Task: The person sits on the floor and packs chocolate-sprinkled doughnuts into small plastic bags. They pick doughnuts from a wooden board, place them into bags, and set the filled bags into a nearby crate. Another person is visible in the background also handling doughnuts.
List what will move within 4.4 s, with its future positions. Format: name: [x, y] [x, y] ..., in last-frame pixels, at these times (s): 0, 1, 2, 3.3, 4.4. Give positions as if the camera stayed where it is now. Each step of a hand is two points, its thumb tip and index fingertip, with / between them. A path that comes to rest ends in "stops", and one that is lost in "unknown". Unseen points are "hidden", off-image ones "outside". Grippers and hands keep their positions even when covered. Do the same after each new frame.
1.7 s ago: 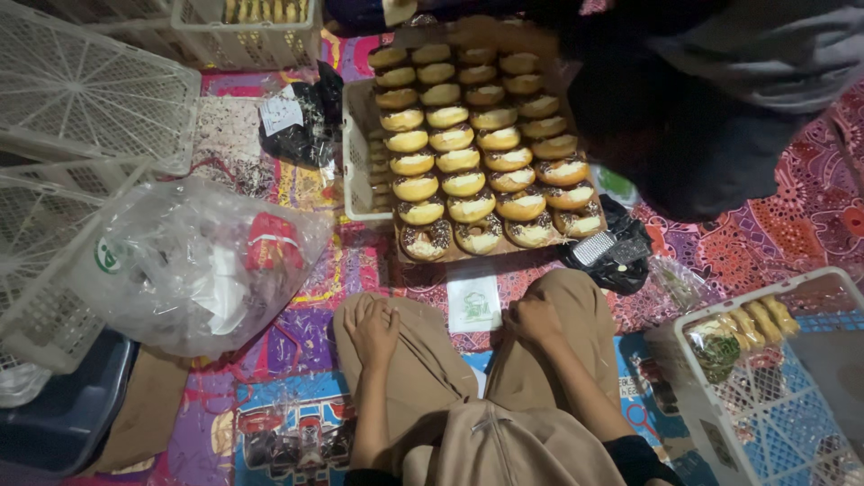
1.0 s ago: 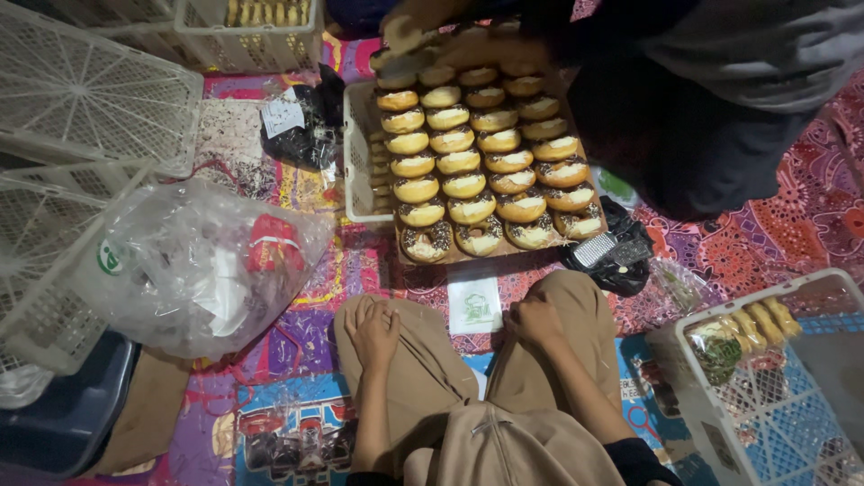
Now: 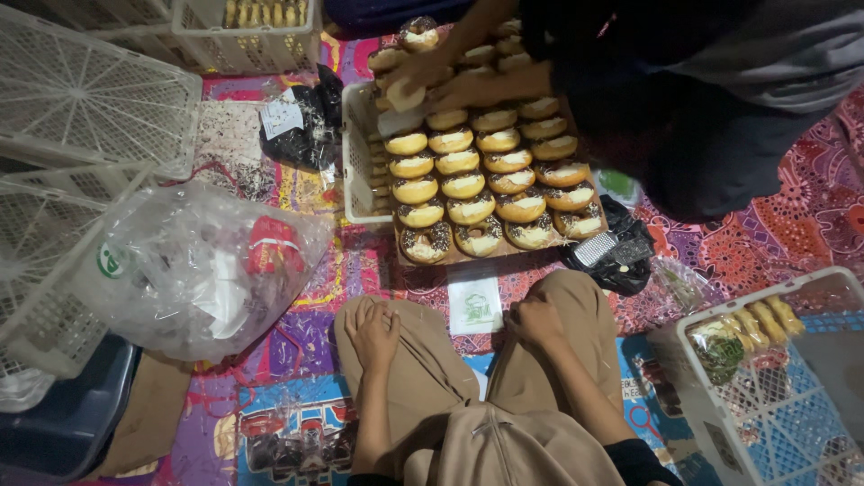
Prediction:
left hand: [395, 313]/[388, 310] [395, 313]/[387, 310] [395, 314]/[387, 310] [396, 312]/[388, 308] [448, 349]/[447, 342]
right hand: [506, 317]/[516, 315] [506, 317]/[517, 315] [506, 318]/[516, 317] [508, 306]/[513, 302] [552, 308]/[547, 297]

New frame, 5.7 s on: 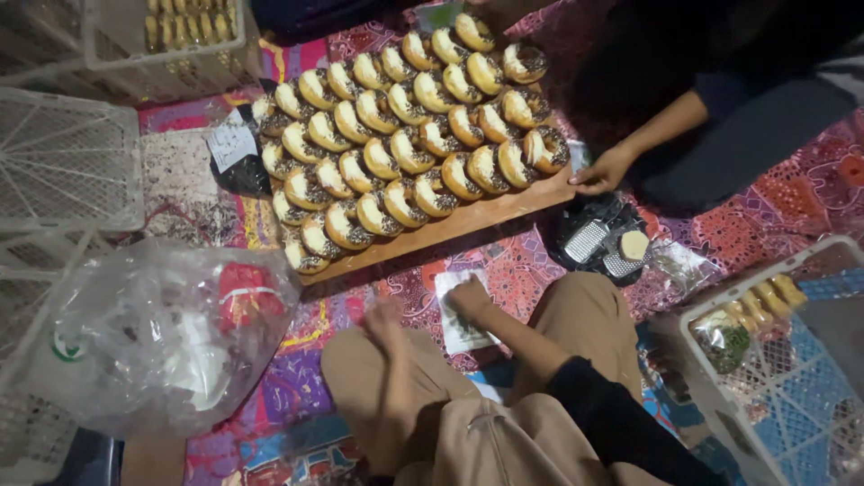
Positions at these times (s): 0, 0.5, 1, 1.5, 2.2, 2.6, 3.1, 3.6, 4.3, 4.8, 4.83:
chocolate-sprinkled doughnut: [545, 149] [545, 149] [545, 143] [554, 185] [538, 258] [502, 337] [462, 333] [429, 332] [511, 401] [472, 375] [468, 376]
small clear bag with green logo: [466, 316] [507, 298] [427, 290] [402, 312] [415, 330] [432, 322] [446, 324] [424, 326] [513, 402] [472, 382] [469, 383]
left hand: [387, 291]/[388, 289] [524, 315]/[513, 294] [416, 272]/[419, 268] [382, 304]/[389, 296] [390, 327]/[402, 318] [401, 318]/[412, 301] [416, 329]/[409, 291] [408, 357]/[416, 303] [492, 361]/[485, 350] [468, 408]/[467, 401] [454, 402]/[453, 396]
right hand: [459, 316]/[457, 306] [491, 324]/[487, 292] [526, 144]/[582, 122] [527, 200]/[596, 173] [546, 278]/[555, 250] [518, 362]/[534, 303] [470, 359]/[506, 305] [465, 363]/[489, 297] [521, 363]/[502, 319] [495, 399]/[484, 368] [500, 402]/[485, 366]

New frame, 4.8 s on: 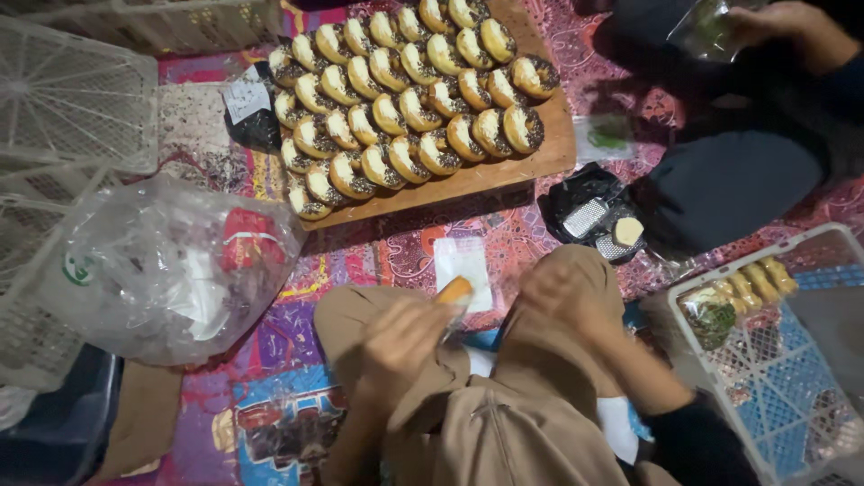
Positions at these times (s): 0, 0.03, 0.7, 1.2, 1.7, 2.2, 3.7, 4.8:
chocolate-sprinkled doughnut: [452, 297] [449, 299] [381, 327] [400, 250] stops
chocolate-sprinkled doughnut: [524, 130] [524, 130] [524, 130] [524, 130] [524, 130] [534, 136] [464, 237] [502, 282]
small clear bag with green logo: [452, 305] [449, 307] [385, 333] [402, 253] stops
small clear bag with green logo: [463, 266] [463, 266] [463, 266] [446, 274] [469, 248] [417, 270] [456, 234] [513, 289]
left hand: [445, 318]/[444, 310] [432, 312]/[432, 306] [373, 274]/[369, 278] [405, 245]/[403, 244] [460, 247]/[452, 234] [397, 261]/[409, 257] [431, 236]/[445, 202] [499, 290]/[490, 273]
right hand: [471, 316]/[463, 283] [475, 319]/[463, 283] [422, 309]/[423, 315] [448, 279]/[448, 276] [464, 273]/[466, 244] [517, 152]/[564, 116] [461, 268]/[520, 200] [504, 300]/[506, 284]

